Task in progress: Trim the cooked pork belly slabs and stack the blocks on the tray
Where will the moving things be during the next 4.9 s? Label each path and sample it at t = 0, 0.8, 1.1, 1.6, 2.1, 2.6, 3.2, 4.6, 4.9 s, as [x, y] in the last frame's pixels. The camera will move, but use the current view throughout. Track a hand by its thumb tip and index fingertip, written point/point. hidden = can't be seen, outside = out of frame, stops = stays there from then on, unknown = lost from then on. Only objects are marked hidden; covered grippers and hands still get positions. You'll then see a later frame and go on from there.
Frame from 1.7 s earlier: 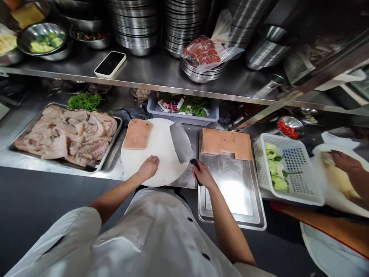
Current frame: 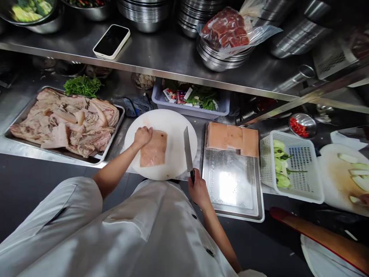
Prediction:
cleaver with black handle: [188, 152] [165, 151] [165, 153] [164, 142] [166, 141] [165, 146] [138, 153] [137, 139] [140, 159]
left hand: [151, 127]/[147, 130] [161, 146]/[163, 141] [162, 146]/[163, 142] [162, 146]/[164, 142] [161, 146]/[163, 142] [129, 140]/[133, 137] [141, 146]/[144, 144] stops
right hand: [190, 178]/[190, 170] [169, 179]/[169, 172] [169, 177]/[168, 173] [168, 169]/[167, 164] [170, 171]/[171, 166] [170, 176]/[171, 169] [145, 186]/[146, 181] [143, 171]/[145, 166] [147, 192]/[147, 189]

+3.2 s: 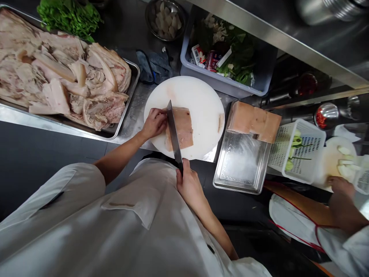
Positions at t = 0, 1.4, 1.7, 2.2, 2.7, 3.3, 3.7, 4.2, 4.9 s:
cleaver with black handle: [174, 133] [165, 115] [172, 141] [163, 116] [211, 139] [215, 135] [218, 129] [207, 131] [199, 136]
square pork belly slab: [179, 129] [178, 127] [179, 127] [179, 127] [179, 127] [178, 127] [189, 126] [174, 126] [174, 128]
long pale pork strip: hidden hidden hidden [156, 120] [170, 105] [187, 87] stops
left hand: [164, 122]/[168, 120] [163, 121]/[165, 120] [163, 122]/[164, 120] [162, 130]/[153, 115] unknown
right hand: [178, 168]/[177, 162] [171, 152]/[170, 146] [177, 173]/[175, 169] [169, 154]/[169, 148] [206, 168]/[207, 165] [219, 164]/[216, 159] [221, 157]/[218, 151] [217, 165]/[212, 158] [205, 163]/[202, 157]

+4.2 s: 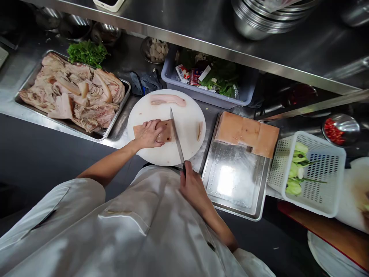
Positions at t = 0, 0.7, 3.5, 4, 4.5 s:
cleaver with black handle: [176, 136] [170, 141] [244, 215] [235, 175] [204, 148]
square pork belly slab: [153, 132] [155, 134] hidden [258, 164] [258, 164]
thin pork sliver: [199, 131] [199, 131] [199, 131] [201, 121] [183, 107]
short pork offcut: hidden [181, 124] [181, 124] [185, 120] [176, 107]
right hand: [183, 171]/[181, 164] [172, 167]/[172, 162] [227, 232]/[224, 229] [229, 201]/[227, 204] [205, 172]/[206, 172]

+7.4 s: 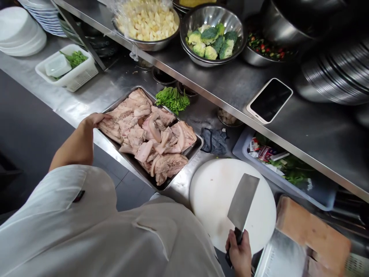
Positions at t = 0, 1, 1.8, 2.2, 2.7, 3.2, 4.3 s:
cleaver with black handle: [243, 202] [232, 193] [179, 158] [175, 158] [156, 150] [188, 168] [232, 199]
right hand: [230, 227]/[234, 237] [219, 218]/[227, 218] [157, 182]/[157, 192] [155, 184]/[157, 191] [140, 182]/[142, 188] [162, 193]/[163, 201] [209, 211]/[217, 215]

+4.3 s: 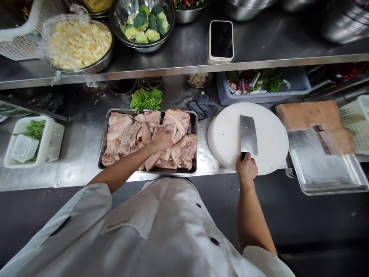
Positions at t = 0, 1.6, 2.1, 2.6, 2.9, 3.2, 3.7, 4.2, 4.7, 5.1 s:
cleaver with black handle: [248, 135] [209, 151] [194, 156] [190, 177] [187, 165] [174, 157] [182, 157] [219, 152] [271, 169] [313, 185]
large rounded pork belly slab: hidden [167, 126] [163, 139] [161, 140] [162, 147] [154, 159] [163, 151] [208, 124] [264, 136] [259, 140]
left hand: [169, 140]/[168, 133] [157, 129]/[163, 122] [160, 130]/[160, 123] [158, 137]/[163, 131] [150, 153]/[153, 144] [146, 161]/[149, 153] [167, 151]/[145, 140] [222, 137]/[204, 114] [278, 148]/[269, 128] [259, 124]/[251, 118]
right hand: [240, 157]/[246, 156] [205, 187]/[209, 179] [194, 194]/[198, 191] [194, 216]/[197, 213] [189, 199]/[192, 194] [192, 184]/[189, 174] [195, 173]/[196, 169] [234, 170]/[231, 165] [291, 195]/[287, 194] [321, 224]/[319, 225]

